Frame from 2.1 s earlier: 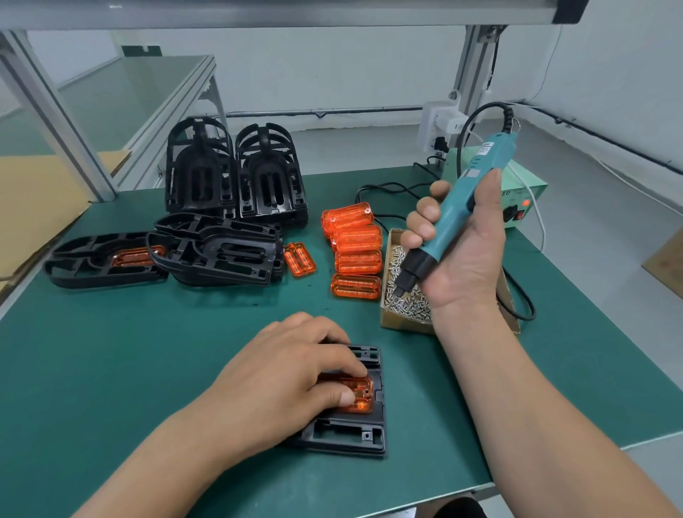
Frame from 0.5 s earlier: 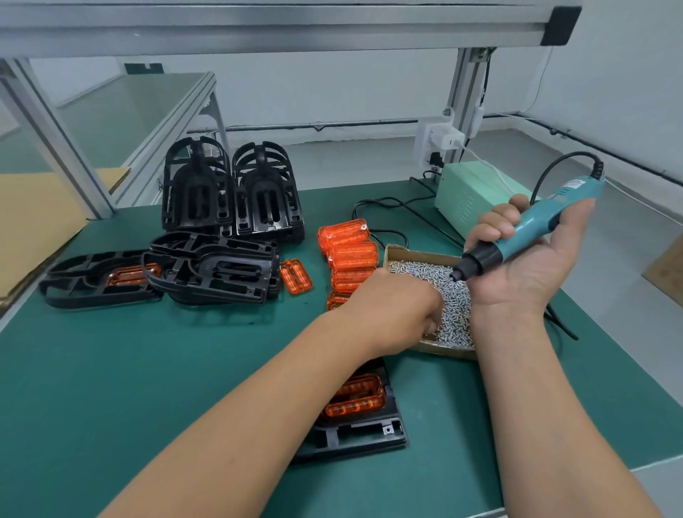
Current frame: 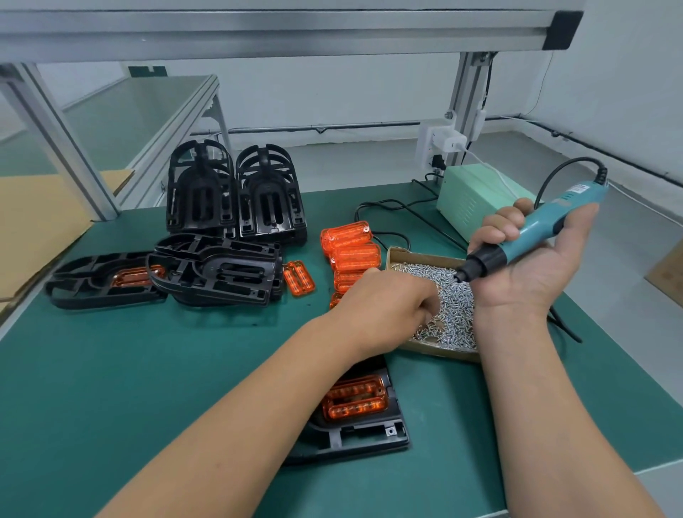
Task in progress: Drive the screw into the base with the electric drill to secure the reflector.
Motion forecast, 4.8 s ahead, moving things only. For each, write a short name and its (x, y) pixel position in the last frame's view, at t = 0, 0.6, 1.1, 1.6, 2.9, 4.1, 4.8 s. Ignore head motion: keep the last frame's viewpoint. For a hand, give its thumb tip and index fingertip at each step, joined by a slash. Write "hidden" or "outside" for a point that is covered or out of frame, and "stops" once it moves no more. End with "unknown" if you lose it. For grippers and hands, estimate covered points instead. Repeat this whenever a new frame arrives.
teal electric screwdriver: (534, 229) (475, 229) (445, 235) (462, 233) (463, 231) (463, 231) (449, 238)
small silver screw: hidden hidden (348, 303) (360, 313) (369, 321) (366, 319) (359, 306)
left hand: (422, 308)/(434, 310) (351, 295)/(361, 288) (346, 306)/(350, 304) (354, 315)/(361, 312) (369, 333)/(367, 317) (366, 329)/(363, 316) (350, 314)/(349, 309)
right hand: (584, 204)/(522, 208) (514, 198)/(457, 208) (477, 203)/(421, 217) (503, 198)/(445, 213) (499, 199)/(445, 213) (497, 198)/(444, 213) (463, 205)/(436, 224)

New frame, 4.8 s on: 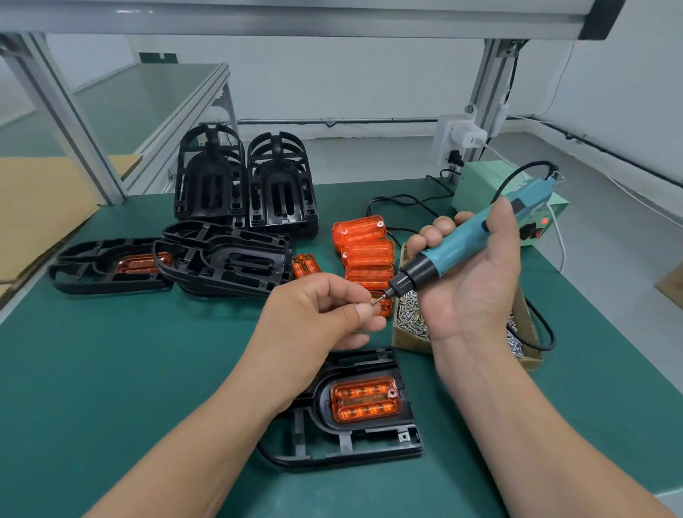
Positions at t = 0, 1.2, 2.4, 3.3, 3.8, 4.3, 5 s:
teal electric screwdriver: (473, 235) (452, 240) (411, 266) (442, 256) (442, 251) (490, 229) (502, 240)
black plastic base: (339, 411) (339, 411) (338, 423) (348, 435) (351, 437) (340, 425) (340, 425)
small silver screw: (375, 302) (397, 367) (392, 392) hidden hidden (394, 397) (394, 397)
left hand: (365, 310)/(364, 305) (353, 325)/(373, 316) (365, 338)/(382, 352) (368, 334)/(372, 343) (375, 336)/(378, 342) (375, 341)/(381, 343) (380, 337)/(388, 316)
right hand: (491, 200)/(460, 219) (462, 207)/(426, 231) (373, 307)/(367, 313) (420, 295)/(369, 291) (422, 278)/(363, 273) (485, 202)/(441, 218) (520, 210)/(481, 219)

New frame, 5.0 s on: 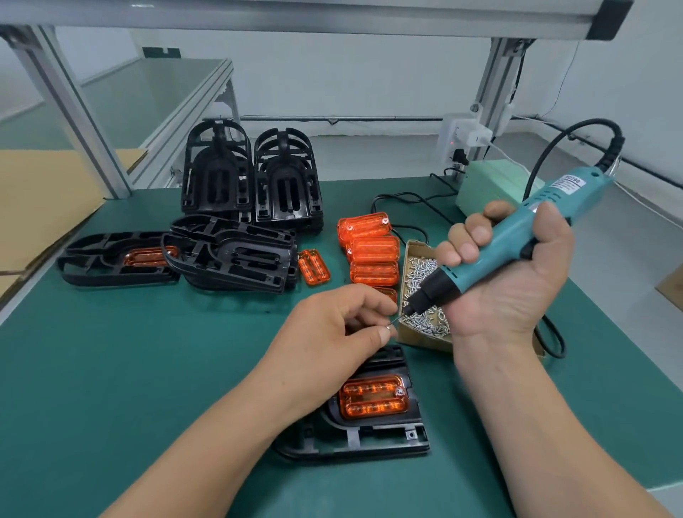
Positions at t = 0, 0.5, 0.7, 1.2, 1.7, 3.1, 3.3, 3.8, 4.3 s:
teal electric screwdriver: (508, 237) (508, 235) (506, 232) (482, 241) (423, 255) (344, 259) (344, 265) (369, 267) (426, 216)
black plastic base: (350, 414) (350, 414) (350, 414) (350, 414) (337, 412) (334, 420) (336, 418) (337, 419) (340, 411)
small silver screw: (392, 326) (390, 329) (388, 329) (374, 349) (346, 392) hidden hidden hidden (346, 399)
left hand: (386, 332)/(394, 311) (386, 330)/(393, 309) (380, 333)/(390, 312) (358, 349)/(369, 320) (332, 385)/(346, 350) (331, 384)/(319, 375) (330, 383)/(320, 375) (331, 381)/(327, 381) (339, 380)/(345, 356)
right hand: (526, 207)/(487, 216) (521, 207)/(481, 215) (516, 206)/(474, 215) (490, 211)/(452, 225) (405, 244)/(374, 257) (327, 272)/(297, 292) (326, 281)/(302, 306) (319, 302)/(303, 301) (401, 204)/(376, 217)

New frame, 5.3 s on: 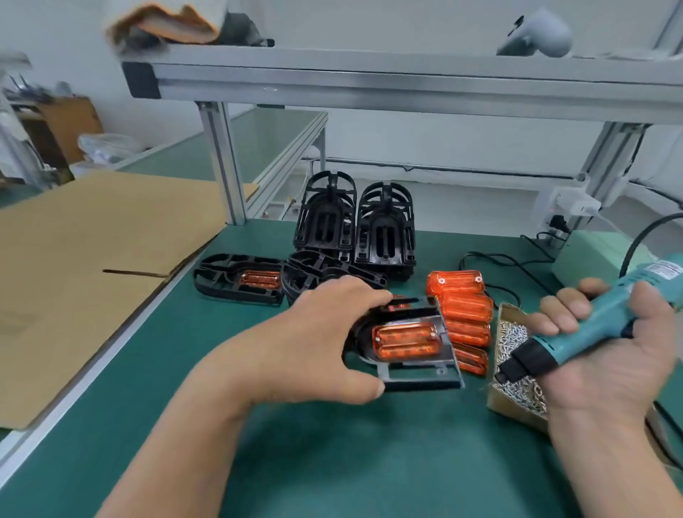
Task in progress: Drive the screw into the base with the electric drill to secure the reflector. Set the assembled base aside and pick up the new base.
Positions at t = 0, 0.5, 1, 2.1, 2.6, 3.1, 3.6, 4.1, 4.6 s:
teal electric screwdriver: hidden hidden hidden (587, 318) (596, 317) (607, 318) (608, 319) (599, 319) (590, 316)
black plastic base: (326, 272) (326, 272) (326, 272) (342, 291) (364, 297) (426, 426) (448, 445) (454, 455) (454, 455)
orange reflector: (404, 313) (404, 313) (404, 313) (404, 313) (404, 313) (404, 313) (404, 313) (412, 321) (416, 343)

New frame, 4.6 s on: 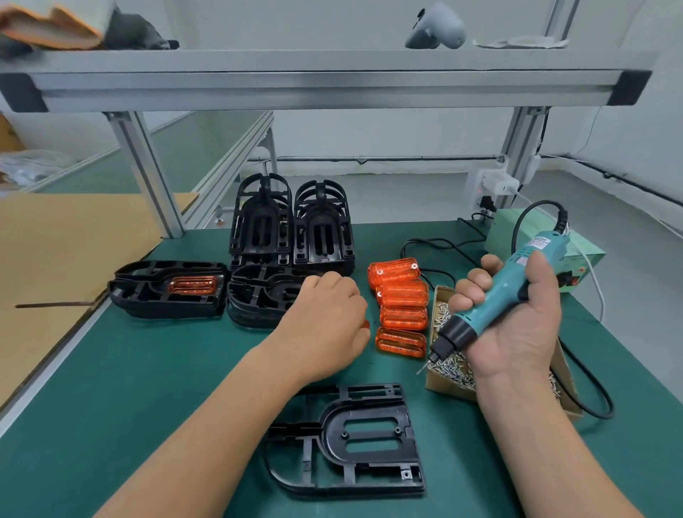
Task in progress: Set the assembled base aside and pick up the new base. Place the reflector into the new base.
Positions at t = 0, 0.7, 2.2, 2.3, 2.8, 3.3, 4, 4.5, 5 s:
teal electric screwdriver: (502, 290) (498, 291) (501, 291) (500, 292) (498, 292) (512, 288) (590, 296) (594, 296) (588, 294)
orange reflector: (355, 337) (357, 381) (374, 422) (376, 422) (379, 430) stops
left hand: (366, 321)/(352, 325) (359, 399)/(376, 371) (378, 440)/(389, 420) (382, 443)/(390, 419) (376, 433)/(375, 426) (378, 434)/(379, 420) (452, 354)/(451, 355) (452, 364)/(459, 367) (460, 372)/(462, 367)
right hand: (527, 252)/(486, 262) (520, 253)/(480, 265) (520, 254)/(480, 266) (518, 255)/(480, 266) (520, 254)/(480, 266) (533, 254)/(494, 263) (628, 264)/(588, 270) (632, 264)/(592, 269) (624, 262)/(586, 269)

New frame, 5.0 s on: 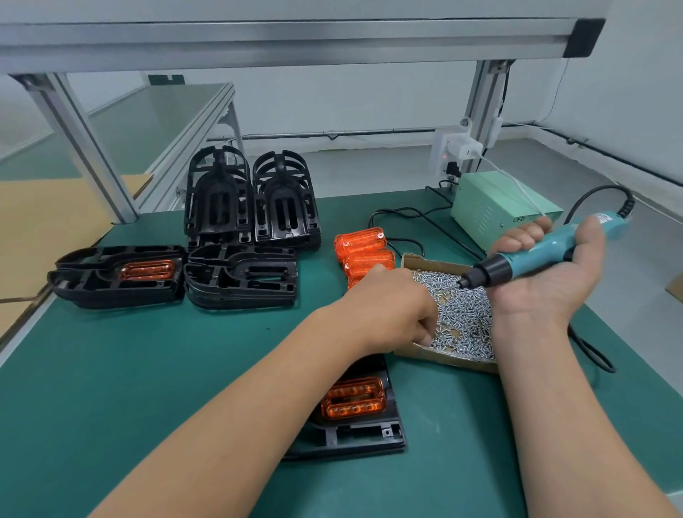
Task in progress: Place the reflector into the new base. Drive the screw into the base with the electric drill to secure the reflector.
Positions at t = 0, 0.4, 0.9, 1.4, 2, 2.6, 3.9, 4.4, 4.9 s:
teal electric screwdriver: (544, 250) (539, 249) (505, 248) (459, 254) (475, 252) (467, 251) (445, 252) (427, 252) (398, 251)
small silver screw: hidden hidden (382, 312) (336, 308) (370, 334) (371, 339) (377, 374) (375, 385) (364, 389)
left hand: (427, 336)/(429, 331) (426, 325)/(430, 329) (377, 314)/(377, 318) (336, 317)/(329, 306) (366, 341)/(372, 326) (366, 345)/(370, 330) (353, 330)/(348, 332) (364, 375)/(354, 345) (366, 375)/(351, 349)
right hand: (578, 215)/(542, 225) (569, 214)/(535, 224) (529, 210)/(494, 223) (473, 216)/(441, 228) (498, 214)/(462, 226) (484, 215)/(452, 227) (447, 218)/(418, 235) (417, 228)/(394, 244) (367, 257)/(357, 264)

